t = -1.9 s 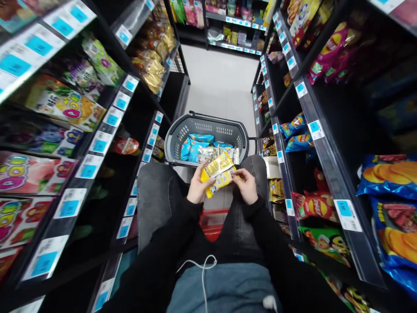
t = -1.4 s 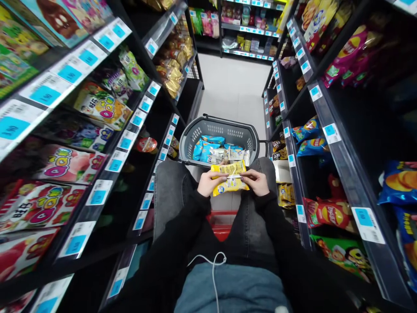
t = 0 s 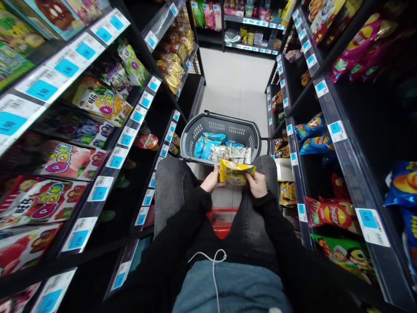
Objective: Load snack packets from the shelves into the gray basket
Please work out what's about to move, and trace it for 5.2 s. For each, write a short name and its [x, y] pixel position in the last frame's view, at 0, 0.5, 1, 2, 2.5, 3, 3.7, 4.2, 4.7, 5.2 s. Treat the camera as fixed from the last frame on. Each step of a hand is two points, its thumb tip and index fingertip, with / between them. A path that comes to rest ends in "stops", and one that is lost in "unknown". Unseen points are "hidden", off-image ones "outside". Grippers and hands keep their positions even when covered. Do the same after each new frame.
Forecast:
yellow snack packet: [235, 173] [224, 173] [227, 195] [235, 152] stops
yellow snack packet: hidden hidden hidden hidden hidden [288, 187] [299, 166] [234, 173] [232, 175] [232, 175]
left hand: [218, 164]/[229, 171] [222, 169]/[225, 166] [232, 185]/[231, 183] [225, 178]/[224, 174] [227, 186]/[226, 182] [226, 187]/[225, 184] [236, 178]/[237, 175] [226, 176]/[228, 163] [230, 178]/[229, 171] [227, 175]/[224, 173]
right hand: [244, 174]/[240, 174] [238, 182]/[231, 172] [231, 187]/[233, 184] [258, 144]/[259, 147] unknown

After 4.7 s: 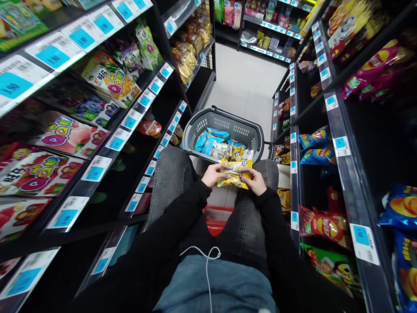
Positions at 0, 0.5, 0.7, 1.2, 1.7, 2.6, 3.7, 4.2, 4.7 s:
yellow snack packet: [234, 175] [234, 175] [232, 174] [230, 169] [235, 171] [233, 164] [237, 173] [223, 149] [214, 151]
left hand: [231, 177]/[231, 169] [228, 174]/[225, 171] [227, 172]/[222, 170] [219, 165]/[218, 164] [225, 168]/[227, 164] [221, 162]/[218, 166] [224, 174]/[219, 164] [225, 192]/[223, 183] [226, 192]/[223, 186]
right hand: [240, 176]/[238, 173] [235, 176]/[232, 174] [234, 176]/[231, 174] [230, 176]/[227, 174] [243, 172]/[250, 166] [248, 168]/[246, 168] [242, 171]/[244, 168] [227, 146]/[227, 143] [213, 150]/[213, 151]

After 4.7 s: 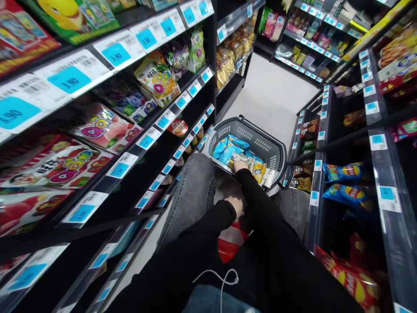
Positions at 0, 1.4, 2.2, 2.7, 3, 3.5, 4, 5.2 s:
yellow snack packet: hidden [299, 223] [260, 200] [262, 200] [260, 200] [265, 201] [263, 200] [234, 162]
left hand: [244, 213]/[240, 204] [246, 207]/[245, 201] [260, 200]/[261, 184] [263, 203]/[257, 192] [261, 200]/[252, 196] [262, 200]/[262, 188] [264, 196]/[262, 191] [248, 213]/[244, 206]
right hand: [236, 163]/[235, 162] [296, 229]/[295, 227] [281, 211]/[279, 202] [272, 208]/[270, 205] [272, 210]/[268, 207] [278, 208]/[285, 205] [277, 206]/[271, 202] [236, 158]/[235, 157]

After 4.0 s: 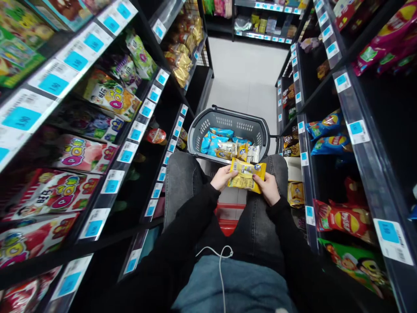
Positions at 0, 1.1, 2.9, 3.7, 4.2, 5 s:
yellow snack packet: [246, 175] [218, 151] stops
yellow snack packet: hidden hidden hidden [244, 176] [235, 169] [234, 165]
left hand: [239, 169]/[241, 167] [237, 191]/[235, 186] [231, 190]/[229, 185] [226, 161]/[234, 155] [231, 171]/[233, 160] [227, 167]/[228, 165]
right hand: [253, 175]/[252, 174] [217, 146]/[218, 146] unknown

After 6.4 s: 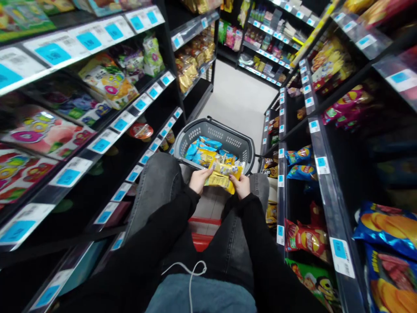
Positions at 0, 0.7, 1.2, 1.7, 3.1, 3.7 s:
yellow snack packet: [222, 177] [217, 178] [222, 189] [235, 218] [230, 202] [226, 182]
left hand: [214, 170]/[213, 172] [219, 179]/[215, 177] unknown
right hand: [229, 175]/[228, 175] [221, 181]/[221, 173] unknown

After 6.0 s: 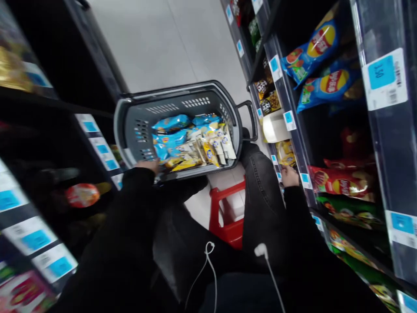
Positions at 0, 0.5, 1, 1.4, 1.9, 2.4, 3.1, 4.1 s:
pair of yellow snack packets: [285, 154] [285, 153] [284, 153] [274, 162] [197, 156] [205, 156] [203, 156] [198, 154]

